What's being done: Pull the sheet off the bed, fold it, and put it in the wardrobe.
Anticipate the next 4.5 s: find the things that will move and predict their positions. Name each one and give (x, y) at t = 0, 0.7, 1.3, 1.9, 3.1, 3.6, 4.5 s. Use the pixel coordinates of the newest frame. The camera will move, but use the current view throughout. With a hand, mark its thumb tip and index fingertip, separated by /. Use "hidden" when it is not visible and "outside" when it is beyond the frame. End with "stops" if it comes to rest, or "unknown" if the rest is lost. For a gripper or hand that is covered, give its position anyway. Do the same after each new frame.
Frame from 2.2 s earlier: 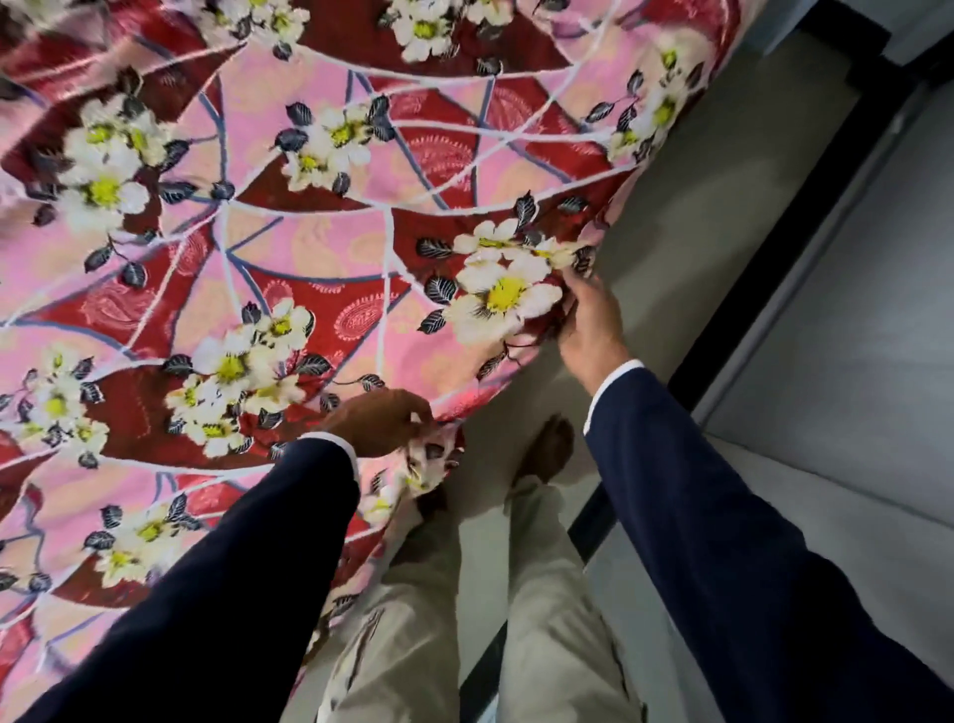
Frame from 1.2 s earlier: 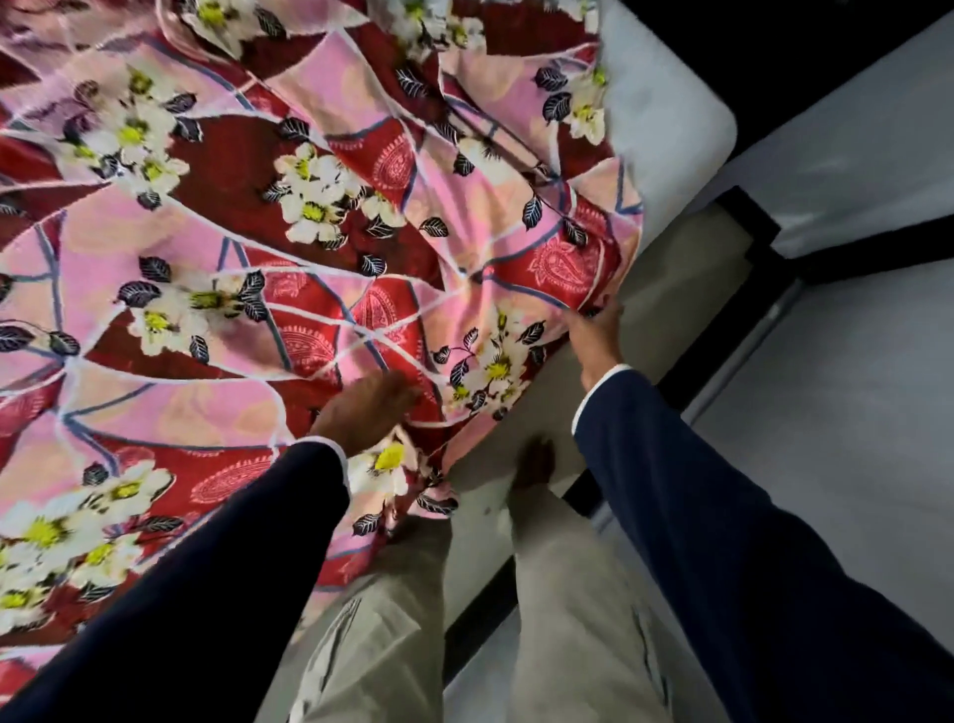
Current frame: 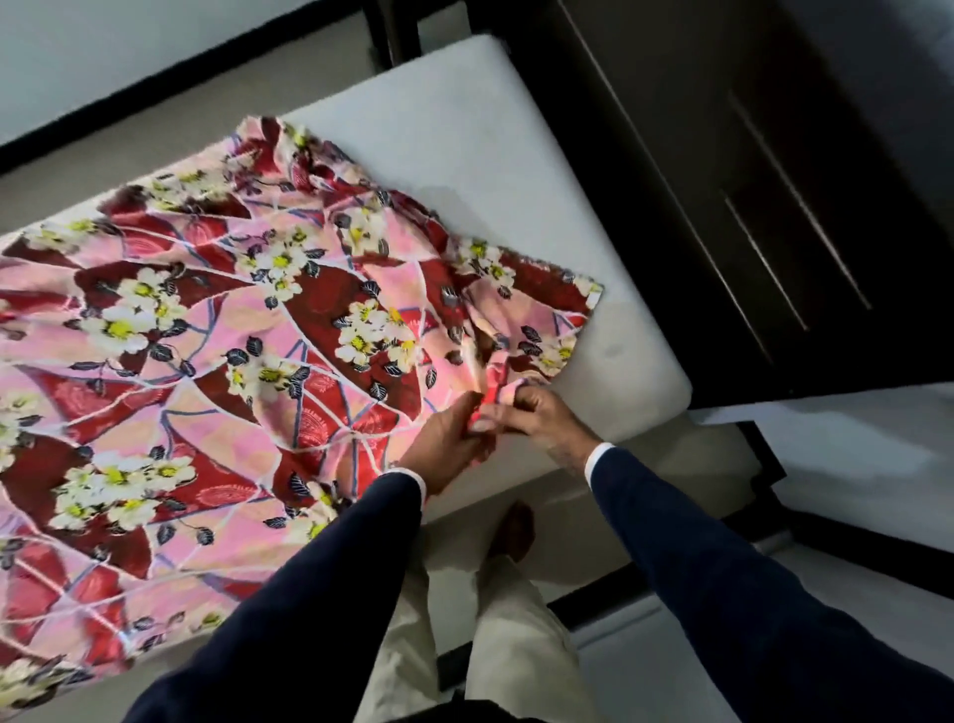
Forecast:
pink and red floral bedsheet: (224, 388) outside outside outside outside outside outside
left hand: (487, 439)/(481, 422) (94, 174)/(118, 168) outside outside (48, 57)/(6, 56) (75, 160)/(76, 160) (7, 78)/outside
right hand: (483, 414)/(488, 429) (363, 307)/(368, 287) (332, 102)/(302, 91) (78, 46)/(87, 13) outside outside outside

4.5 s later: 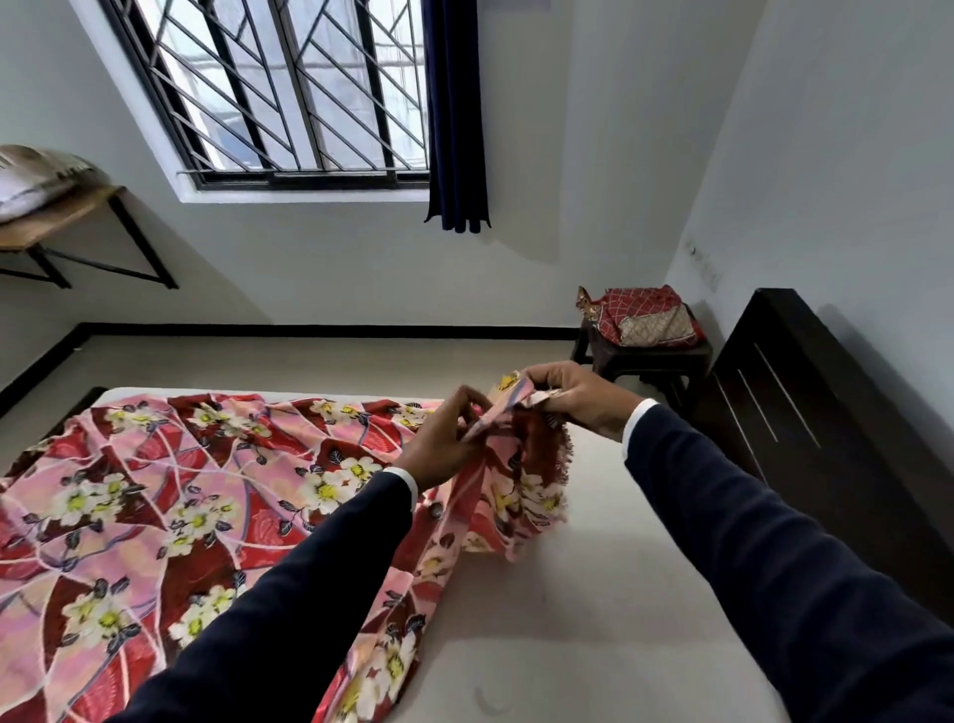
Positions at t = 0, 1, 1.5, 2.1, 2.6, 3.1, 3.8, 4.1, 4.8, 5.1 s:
pink and red floral bedsheet: (246, 514) (246, 502) (263, 491) (237, 489) (257, 489) (279, 476) (264, 484) (229, 513) (13, 601) outside
left hand: (492, 437)/(490, 414) (478, 429)/(469, 444) (378, 479)/(379, 472) (444, 438)/(450, 442) (462, 451)/(451, 439) (438, 424)/(433, 422) (380, 479)/(385, 459) (336, 522)/(341, 501) (86, 664)/(89, 679) (16, 627)/(5, 642)
right hand: (517, 406)/(506, 408) (493, 447)/(478, 433) (586, 329)/(581, 329) (464, 470)/(448, 440) (484, 436)/(477, 439) (569, 373)/(570, 379) (546, 388)/(555, 383) (408, 524)/(387, 471) (176, 534)/(174, 527) (56, 677)/(63, 590)

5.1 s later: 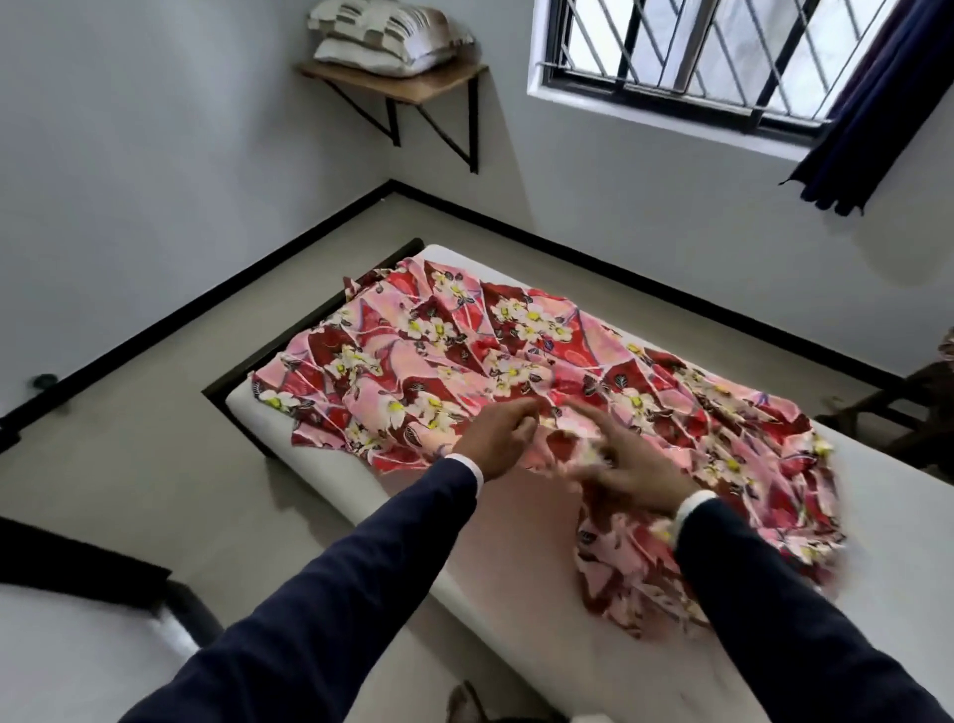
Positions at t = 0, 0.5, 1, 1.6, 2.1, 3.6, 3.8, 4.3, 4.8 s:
pink and red floral bedsheet: (529, 388) (502, 361) (502, 336) (384, 306) (425, 272) (569, 298) (564, 295) (558, 290) (511, 277)
left hand: (525, 420)/(530, 429) (440, 412)/(450, 389) (376, 331)/(381, 324) (341, 322)/(346, 303) (294, 293)/(299, 298) (651, 190)/(645, 149) (634, 199)/(627, 166) (547, 263)/(537, 273) (550, 175)/(546, 179)
right hand: (563, 475)/(562, 411) (489, 359)/(495, 367) (518, 303)/(527, 287) (354, 270)/(357, 276) (467, 214)/(486, 217) (665, 112)/(657, 106) (658, 95)/(652, 96) (741, 98)/(738, 85) (550, 210)/(553, 186)

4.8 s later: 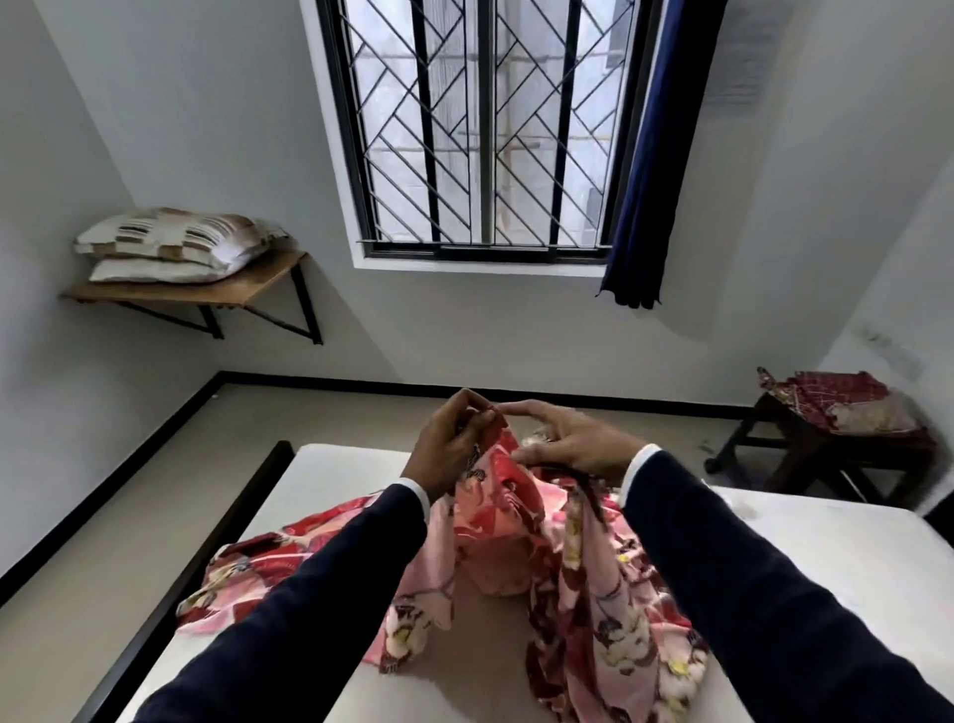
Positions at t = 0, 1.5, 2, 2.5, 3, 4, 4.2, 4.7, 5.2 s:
pink and red floral bedsheet: (499, 552) (516, 559) (525, 569) (522, 559) (522, 560) (519, 566) (526, 582) (531, 587) (431, 615)
left hand: (493, 413)/(491, 419) (472, 483)/(484, 471) (493, 499)/(504, 457) (488, 480)/(498, 461) (495, 477)/(492, 464) (454, 576)/(456, 587) (455, 644)/(454, 661) (374, 607)/(382, 612) (24, 592)/(20, 598)
right hand: (515, 457)/(498, 422) (552, 462)/(545, 450) (547, 499)/(521, 477) (527, 491)/(504, 495) (503, 486)/(504, 477) (511, 600)/(516, 594) (531, 677)/(532, 670) (457, 706)/(451, 681) (474, 628)/(454, 611)

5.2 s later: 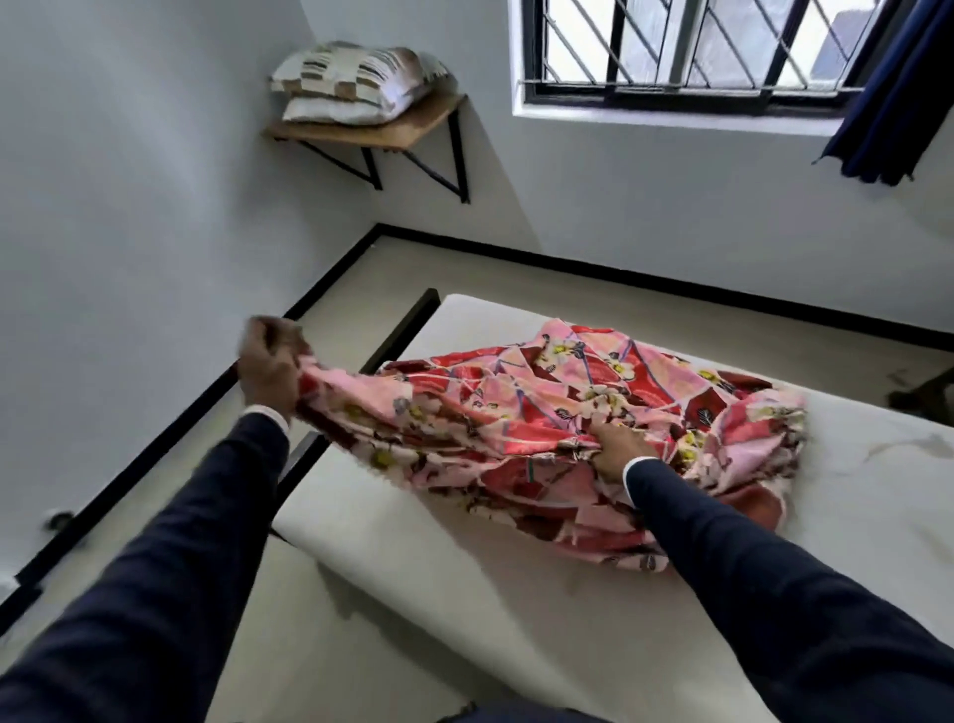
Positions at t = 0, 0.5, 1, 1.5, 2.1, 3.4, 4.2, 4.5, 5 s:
pink and red floral bedsheet: (574, 432) (481, 450) (484, 432) (473, 455) (506, 458) (498, 472) (530, 471) (525, 472) (517, 479)
left hand: (288, 330)/(288, 331) (421, 415)/(438, 383) (378, 430)/(396, 401) (451, 476)/(454, 453) (452, 409)/(462, 397) (427, 597)/(431, 597) (507, 595)/(505, 578) (485, 603)/(481, 574) (427, 631)/(415, 606)
right hand: (603, 460)/(585, 444) (454, 419)/(438, 391) (533, 501)/(529, 472) (558, 497)/(536, 465) (602, 640)/(591, 614) (529, 585)/(528, 558) (627, 639)/(611, 634) (544, 557)/(542, 520) (481, 519)/(485, 501)

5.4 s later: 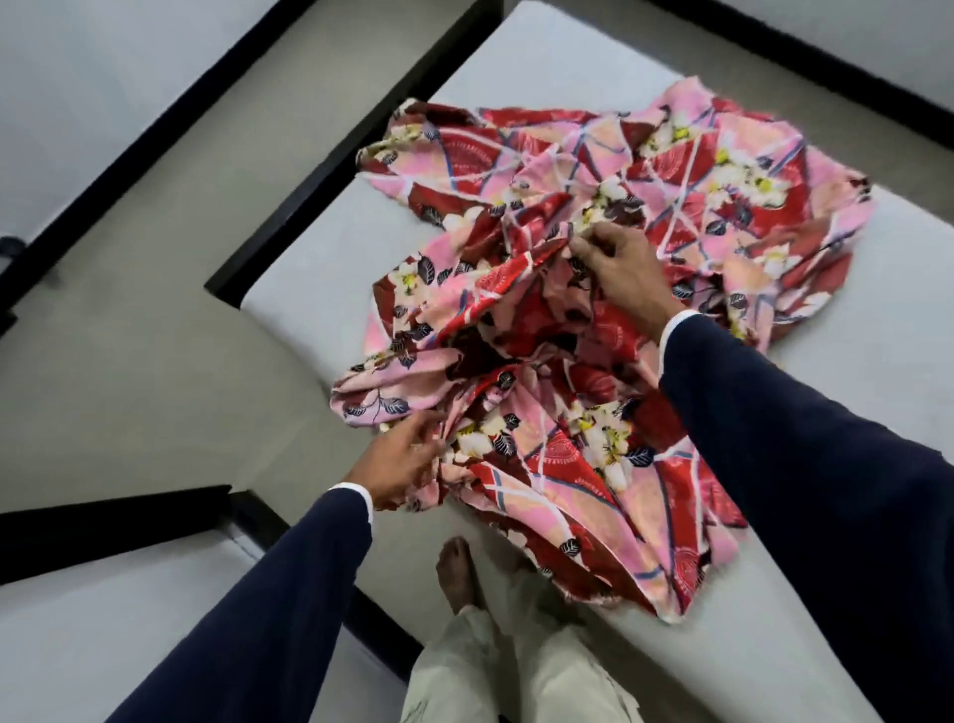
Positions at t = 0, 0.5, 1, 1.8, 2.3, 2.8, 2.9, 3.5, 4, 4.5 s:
pink and red floral bedsheet: (581, 321) (584, 387) (675, 426) outside outside outside outside outside outside outside
left hand: (439, 444)/(445, 422) (534, 329)/(509, 324) (647, 159)/(637, 203) unknown
right hand: (571, 246)/(570, 260) outside unknown

